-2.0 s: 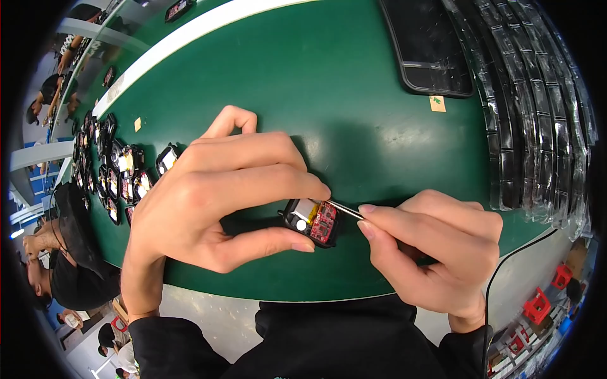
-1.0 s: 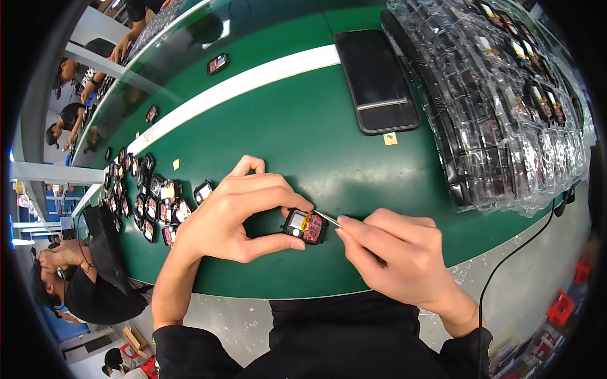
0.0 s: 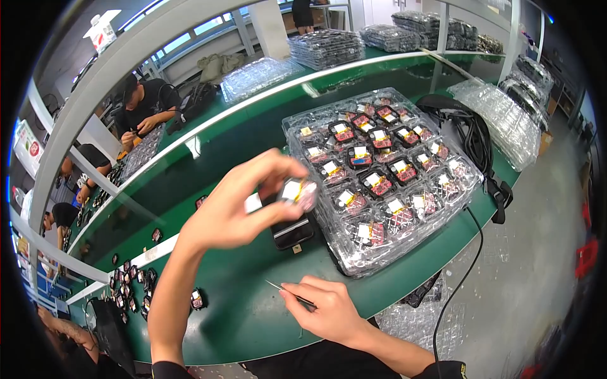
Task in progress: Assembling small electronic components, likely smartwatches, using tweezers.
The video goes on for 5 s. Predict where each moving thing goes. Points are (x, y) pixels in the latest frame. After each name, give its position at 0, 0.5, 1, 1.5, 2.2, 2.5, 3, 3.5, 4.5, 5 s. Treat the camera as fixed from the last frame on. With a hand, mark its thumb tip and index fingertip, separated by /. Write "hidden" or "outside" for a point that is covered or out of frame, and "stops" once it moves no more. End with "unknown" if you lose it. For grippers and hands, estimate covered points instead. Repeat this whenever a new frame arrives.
metal tweezers: (292, 295) (296, 298) (297, 296) (295, 294) (303, 289) (298, 291) (296, 295) (284, 309) (272, 307) (272, 310)
open black smartwatch case: (298, 193) (330, 170) stops
open black smartwatch case: (201, 202) (185, 216) (170, 230) (166, 262) stops
open black smartwatch case: (115, 259) (115, 259) (115, 259) (143, 267) (208, 279) (232, 292) (232, 292) (244, 310) stops
left hand: (298, 222)/(299, 180) (234, 195)/(233, 176) (179, 230)/(179, 223) (138, 244)/(135, 234) (220, 280)/(214, 250) (246, 312)/(234, 266) (249, 311)/(239, 278) (256, 331)/(253, 300) (258, 333)/(250, 301) (251, 337)/(250, 305)
right hand: (285, 295)/(284, 286) (288, 297)/(286, 289) (291, 295)/(290, 289) (290, 294)/(289, 288) (298, 290)/(296, 284) (295, 292)/(292, 284) (293, 296)/(289, 287) (285, 310)/(276, 302) stops

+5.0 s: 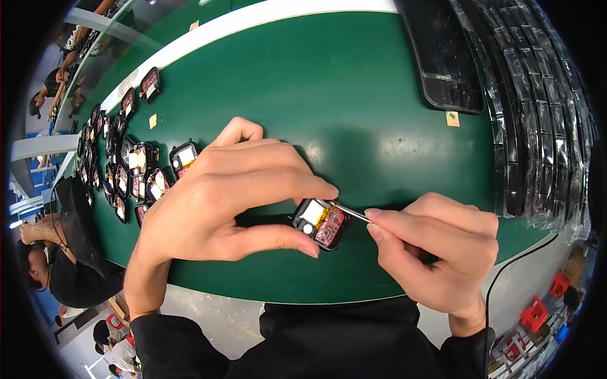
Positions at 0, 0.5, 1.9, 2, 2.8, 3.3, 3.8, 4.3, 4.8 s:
metal tweezers: (366, 220) (367, 222) (409, 198) (411, 199) (403, 204) (399, 207) (418, 201) (404, 226) (377, 214)
open black smartwatch case: (320, 223) (319, 226) (424, 141) (556, 110) hidden hidden hidden hidden hidden
open black smartwatch case: (184, 158) (184, 158) (184, 158) (184, 158) (183, 167) (183, 172) (336, 186) (334, 215) (331, 215)
left hand: (305, 265)/(319, 195) (307, 268)/(320, 203) (369, 172)/(374, 76) (481, 136)/(498, 38) unknown
right hand: (383, 228)/(379, 212) (380, 230)/(378, 214) (400, 197)/(406, 175) (399, 196)/(403, 174) (399, 200)/(398, 189) (389, 205)/(392, 190) (408, 196)/(414, 179) (400, 226)/(402, 210) (385, 225)/(388, 208)

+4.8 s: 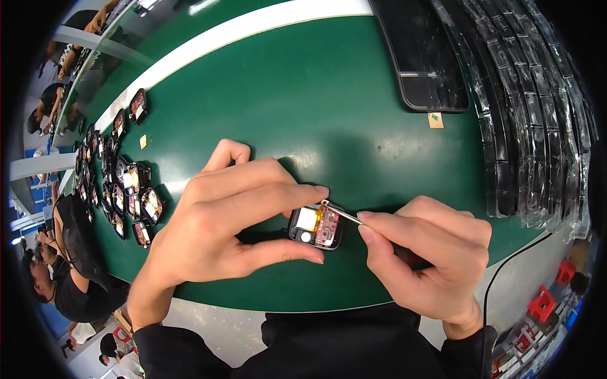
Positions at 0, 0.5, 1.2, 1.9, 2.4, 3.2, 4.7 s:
metal tweezers: (360, 223) (356, 221) (355, 232) (357, 234) (355, 233) (340, 232) (414, 223)
open black smartwatch case: (316, 226) (316, 222) (309, 237) (316, 240) (313, 238) (301, 227) hidden
left hand: (306, 268)/(311, 195) (314, 267)/(310, 194) (295, 285)/(307, 209) (302, 282)/(308, 220) (301, 281)/(309, 218) (299, 270)/(304, 211) unknown
right hand: (370, 233)/(371, 216) (368, 230)/(369, 214) (371, 240)/(366, 224) (374, 237)/(362, 226) (372, 236)/(360, 224) (360, 241)/(353, 233) (399, 218)/(403, 201)

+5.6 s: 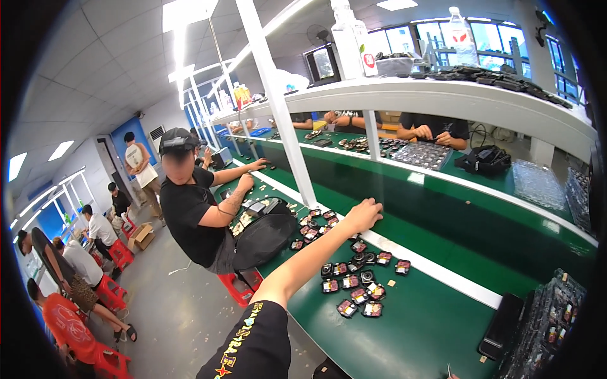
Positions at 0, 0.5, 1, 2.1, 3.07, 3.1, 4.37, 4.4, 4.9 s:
metal tweezers: (450, 371) hidden hidden hidden (456, 368) (456, 368) (430, 369) (430, 370) (430, 365)
open black smartwatch case: (377, 209) (355, 212) (363, 223) hidden (413, 342) (415, 344) (398, 368) (398, 368) (401, 364)
left hand: (377, 218)/(375, 212) (358, 222)/(355, 215) (368, 235)/(368, 228) (434, 347)/(435, 336) (407, 362)/(425, 345) (409, 362)/(426, 345) (396, 370)/(422, 348) stops
right hand: outside outside (457, 376)/(459, 376) (467, 368)/(470, 363) (457, 378)/(459, 376) (457, 378)/(459, 377) (429, 374)/(435, 365) stops

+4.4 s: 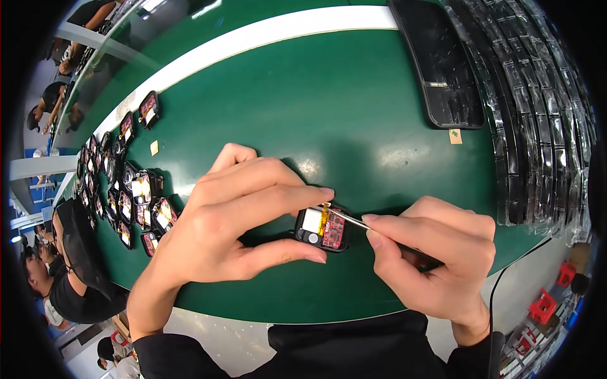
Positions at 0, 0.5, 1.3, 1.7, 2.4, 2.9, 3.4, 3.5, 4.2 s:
metal tweezers: (374, 230) (365, 223) (366, 234) (364, 234) (354, 232) (422, 242) (412, 221) (410, 218) (421, 225)
open black smartwatch case: (322, 228) (322, 222) (318, 238) (317, 240) (311, 233) (312, 214) hidden hidden hidden
left hand: (312, 270)/(317, 197) (315, 267)/(314, 192) (309, 281)/(314, 206) (311, 282)/(314, 213) (306, 270)/(312, 209) (308, 251)/(312, 186) unknown
right hand: (380, 234)/(376, 219) (380, 232)/(375, 215) (382, 237)/(371, 224) (380, 237)/(369, 225) (376, 240)/(371, 228) (406, 238)/(414, 220) (404, 223)/(403, 204) (407, 223)/(405, 203) (411, 224)/(411, 209)

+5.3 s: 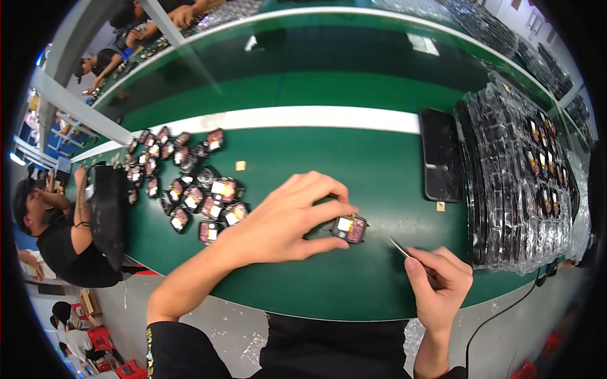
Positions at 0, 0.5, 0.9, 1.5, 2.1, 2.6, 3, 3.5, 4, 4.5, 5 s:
metal tweezers: (412, 258) (392, 264) (381, 256) (379, 258) (376, 259) (376, 262) (402, 260) (401, 262) (399, 255) (405, 267) (405, 269)
open black smartwatch case: (349, 228) (359, 247) (357, 245) (355, 247) (354, 250) (352, 252) (360, 248) (457, 203) hidden hidden hidden
open black smartwatch case: (226, 189) (226, 189) (226, 189) (226, 189) (226, 189) (226, 189) (226, 189) (226, 189) (226, 189) (226, 189) (241, 182)
left hand: (339, 244)/(356, 211) (339, 276)/(359, 236) (337, 278)/(356, 234) (333, 279)/(349, 236) (334, 282)/(347, 241) (332, 282)/(346, 244) (332, 268)/(352, 233) (396, 216)/(411, 168) (516, 100)/(526, 89) (271, 145)/(272, 116) (243, 203)/(248, 170)
right hand: (408, 259)/(412, 248) (388, 264)/(387, 253) (386, 262)/(387, 250) (388, 265)/(387, 251) (386, 266)/(384, 254) (385, 271)/(384, 258) (396, 260)/(399, 247) (394, 264)/(399, 252) (395, 257)/(397, 246) (399, 266)/(402, 254) (399, 265)/(403, 254)

